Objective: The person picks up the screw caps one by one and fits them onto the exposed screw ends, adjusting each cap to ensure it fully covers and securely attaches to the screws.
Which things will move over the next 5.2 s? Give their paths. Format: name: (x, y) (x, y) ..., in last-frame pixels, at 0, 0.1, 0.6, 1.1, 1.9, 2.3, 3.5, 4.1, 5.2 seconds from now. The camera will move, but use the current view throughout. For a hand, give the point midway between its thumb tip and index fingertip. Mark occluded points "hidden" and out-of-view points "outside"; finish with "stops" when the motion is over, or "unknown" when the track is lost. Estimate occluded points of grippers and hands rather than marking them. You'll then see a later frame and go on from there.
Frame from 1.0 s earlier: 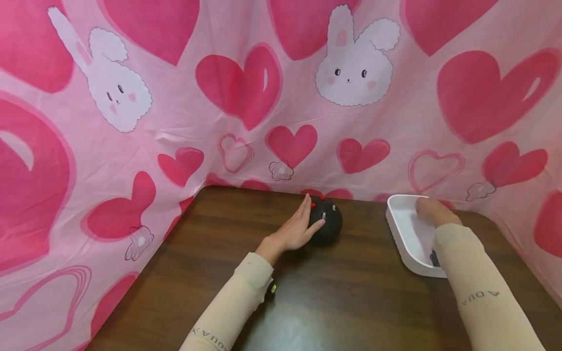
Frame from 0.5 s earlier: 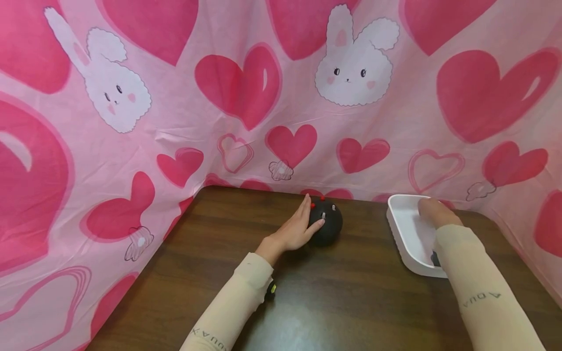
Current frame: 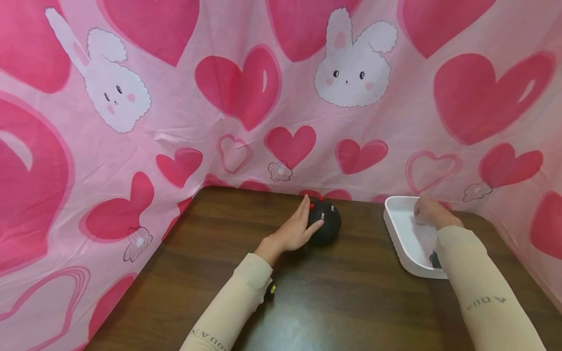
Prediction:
small red screw cap: hidden hidden (407, 216) (402, 208) (394, 200) (388, 198) (369, 198) (352, 199) (328, 209)

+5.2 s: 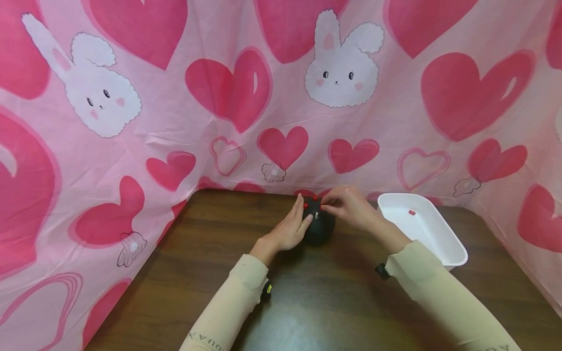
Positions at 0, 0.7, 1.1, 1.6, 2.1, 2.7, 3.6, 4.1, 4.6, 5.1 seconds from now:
right hand: (322, 208) (317, 213) (316, 213) (314, 217) (315, 217) (324, 216) (350, 202) (368, 194) (383, 192) (397, 190)

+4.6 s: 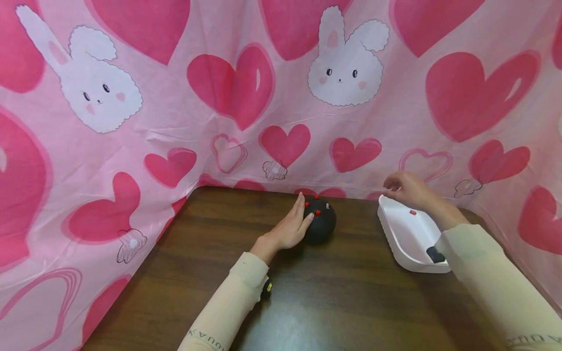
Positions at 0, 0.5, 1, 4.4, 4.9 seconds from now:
right hand: (385, 191) (399, 190) (409, 199) (410, 215) (408, 208)

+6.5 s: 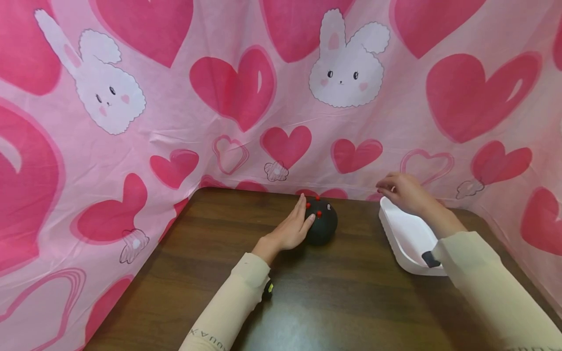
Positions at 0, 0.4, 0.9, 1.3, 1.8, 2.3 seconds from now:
small red screw cap: (378, 191) (371, 189) (362, 189) (353, 190) (344, 193) (332, 201)
right hand: (380, 192) (372, 191) (362, 191) (353, 192) (343, 194) (332, 203)

